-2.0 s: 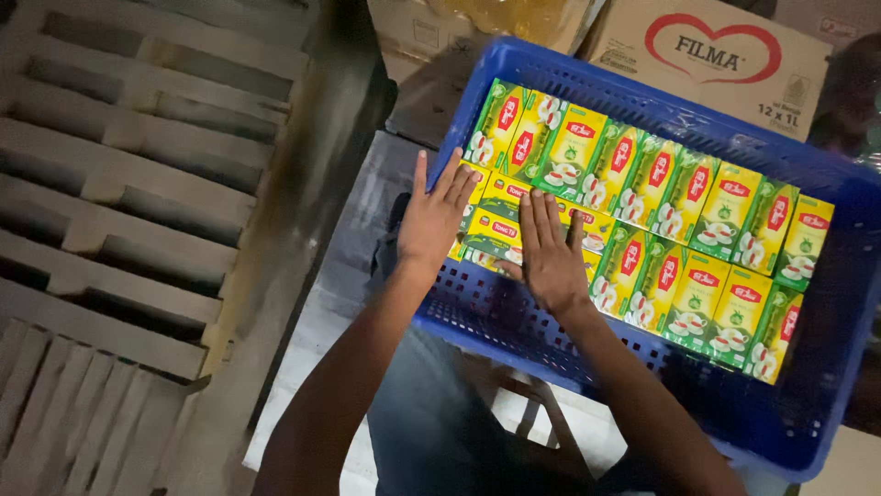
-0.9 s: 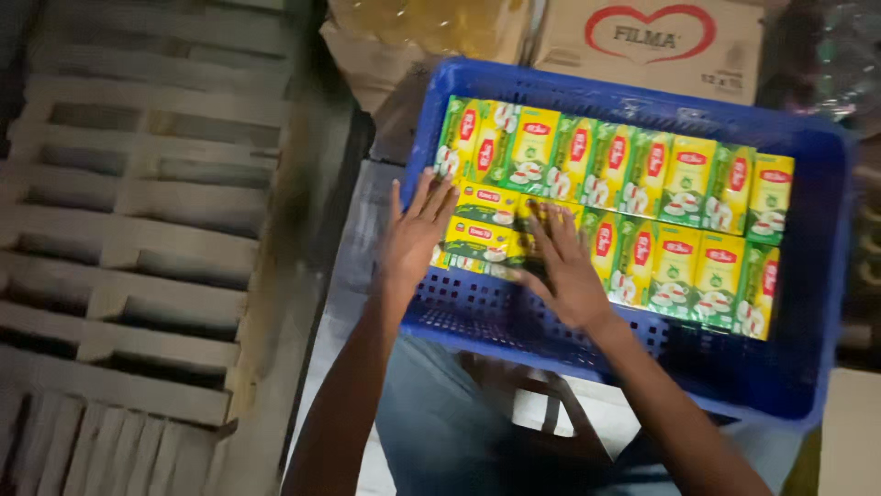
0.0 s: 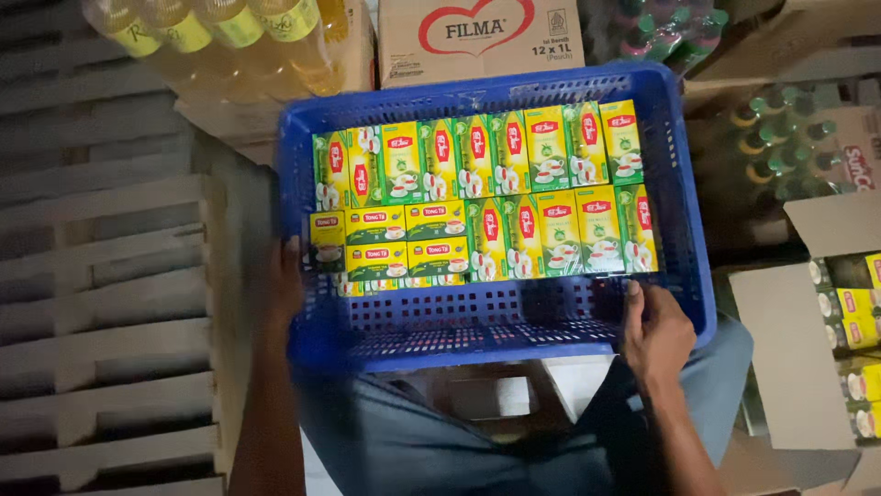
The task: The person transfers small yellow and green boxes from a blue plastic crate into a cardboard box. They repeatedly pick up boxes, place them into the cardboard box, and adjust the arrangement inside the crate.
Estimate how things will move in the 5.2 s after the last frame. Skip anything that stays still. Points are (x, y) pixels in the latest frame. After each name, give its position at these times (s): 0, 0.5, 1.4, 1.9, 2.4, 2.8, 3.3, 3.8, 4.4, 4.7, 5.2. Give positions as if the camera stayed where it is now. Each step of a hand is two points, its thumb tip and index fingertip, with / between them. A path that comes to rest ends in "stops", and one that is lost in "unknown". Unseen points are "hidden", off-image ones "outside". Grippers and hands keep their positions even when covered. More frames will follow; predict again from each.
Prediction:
blue plastic crate: (496, 218) (491, 220) (461, 219) stops
small yellow and green tea box: hidden hidden outside outside outside outside outside (818, 257) (680, 298) (642, 298) (620, 302)
left hand: (293, 244)/(294, 232) (291, 242)/(293, 246) (448, 281)/(457, 247) (722, 347)/(754, 340) (729, 337)/(736, 346) (724, 334)/(728, 337) (697, 316)/(724, 307) (607, 293)/(619, 265) (647, 325)/(656, 268) (623, 304)/(619, 275) (602, 299)/(599, 281)
right hand: (636, 287)/(634, 297) (632, 285)/(631, 303) (722, 324)/(724, 317) (827, 329)/(815, 326) (880, 262)/outside (856, 249)/outside outside (805, 295)/(847, 259) (675, 328)/(676, 269) (727, 286)/(742, 249) (739, 289)/(747, 272)

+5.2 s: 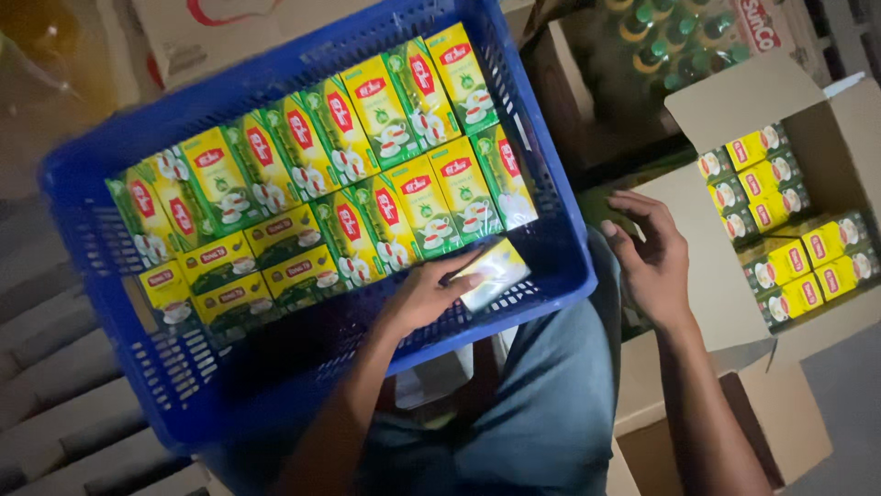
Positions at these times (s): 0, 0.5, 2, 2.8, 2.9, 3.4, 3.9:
small yellow and green tea box: (491, 274) (499, 260) (490, 256) (475, 258) (475, 257) (485, 256) (501, 249)
left hand: (479, 272)/(479, 247) (499, 278)/(479, 250) (493, 267)/(478, 273) (507, 269)/(472, 276) (490, 264)/(466, 280) (494, 251)/(480, 257) (510, 253)/(488, 274)
right hand: (610, 223)/(615, 200) (602, 227)/(605, 207) (602, 229)/(601, 220) stops

